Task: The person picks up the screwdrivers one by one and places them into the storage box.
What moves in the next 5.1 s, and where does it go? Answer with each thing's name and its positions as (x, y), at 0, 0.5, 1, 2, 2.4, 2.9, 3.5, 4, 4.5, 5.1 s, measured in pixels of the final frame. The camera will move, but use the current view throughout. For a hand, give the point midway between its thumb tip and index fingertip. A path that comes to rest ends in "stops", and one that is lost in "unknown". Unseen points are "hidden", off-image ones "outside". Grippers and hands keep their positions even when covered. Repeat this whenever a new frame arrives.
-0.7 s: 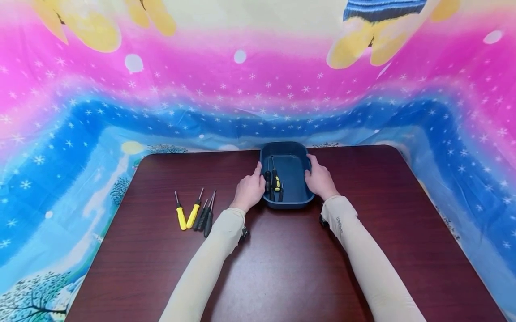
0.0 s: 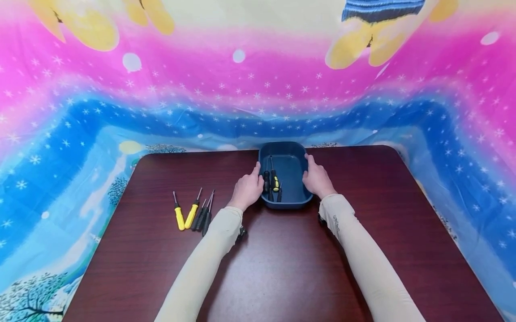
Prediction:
yellow-handled screwdriver: (178, 213) (178, 213) (178, 213) (178, 213) (178, 213) (180, 210) (186, 195) (202, 177) (232, 167) (260, 161)
left hand: (263, 169) (258, 168) (225, 174) (171, 211) (174, 211) (181, 215) (187, 200) (205, 181) (236, 172) (263, 165)

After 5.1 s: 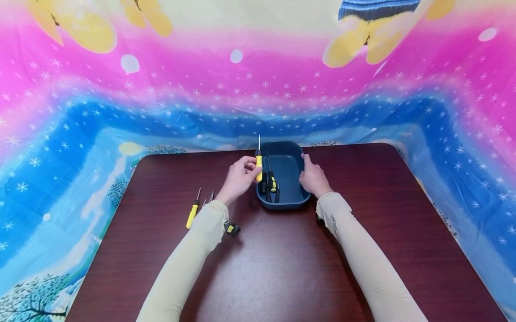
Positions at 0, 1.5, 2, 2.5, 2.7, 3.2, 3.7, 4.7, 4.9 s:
yellow-handled screwdriver: (259, 161) (283, 160) (284, 161) (285, 163) (285, 163) (290, 167) (293, 171) (298, 177) (298, 177)
left hand: (263, 165) (287, 165) (288, 166) (289, 168) (289, 168) (294, 172) (298, 177) stops

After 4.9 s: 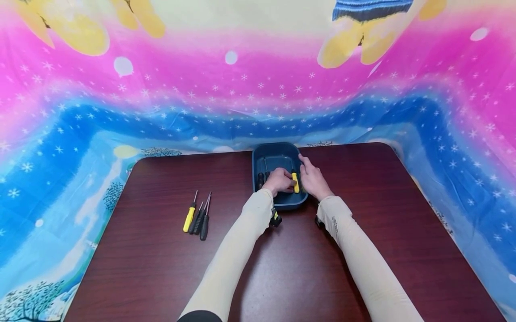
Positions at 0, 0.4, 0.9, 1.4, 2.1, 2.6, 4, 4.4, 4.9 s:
yellow-handled screwdriver: (191, 212) (191, 212) (191, 212) (191, 212) (191, 212) (191, 212) (187, 203) (206, 190) (227, 181)
left hand: (298, 180) (298, 180) (295, 177) (281, 168) (202, 188) (187, 210) (188, 205) (207, 192) (229, 184)

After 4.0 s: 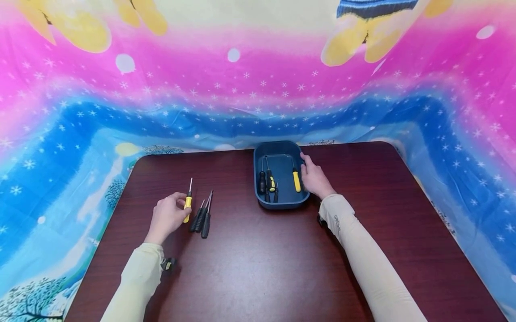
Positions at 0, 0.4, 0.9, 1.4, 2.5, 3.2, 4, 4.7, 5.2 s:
yellow-handled screwdriver: (189, 201) (208, 189) (229, 180) (249, 172) (281, 163) (289, 167) (289, 170) (287, 173) (289, 174)
left hand: (189, 203) (208, 190) (230, 182) (250, 174) (283, 164) (292, 168) (292, 172) stops

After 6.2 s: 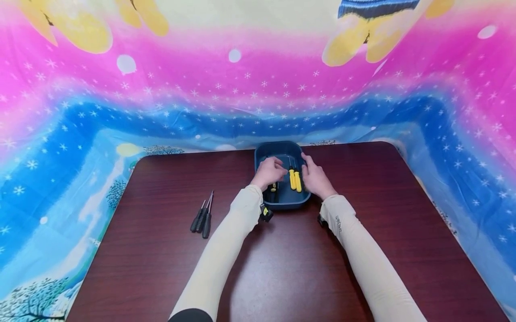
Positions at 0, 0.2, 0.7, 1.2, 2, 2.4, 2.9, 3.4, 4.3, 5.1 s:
small black screwdriver: (198, 216) (198, 216) (198, 216) (198, 216) (198, 216) (199, 215) (199, 214) (197, 214) (196, 206) (224, 188)
left hand: (287, 167) (278, 163) (247, 164) (216, 184) (197, 215) (199, 216) (198, 218) (196, 217) (197, 210) (226, 192)

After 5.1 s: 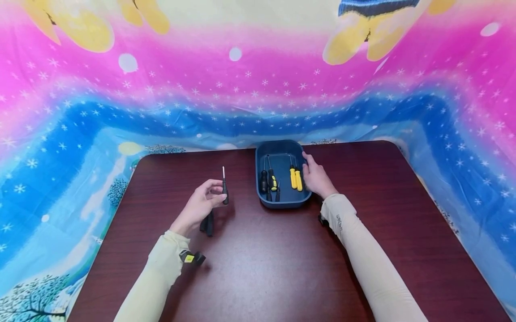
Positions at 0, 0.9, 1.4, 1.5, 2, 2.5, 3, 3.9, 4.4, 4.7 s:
small black screwdriver: (225, 186) (256, 167) (269, 160) (271, 159) (278, 158) (284, 157) (286, 160) (288, 167) stops
left hand: (227, 191) (260, 170) (272, 162) (274, 161) (282, 159) (288, 157) (289, 160) (291, 166) (291, 156) (287, 149)

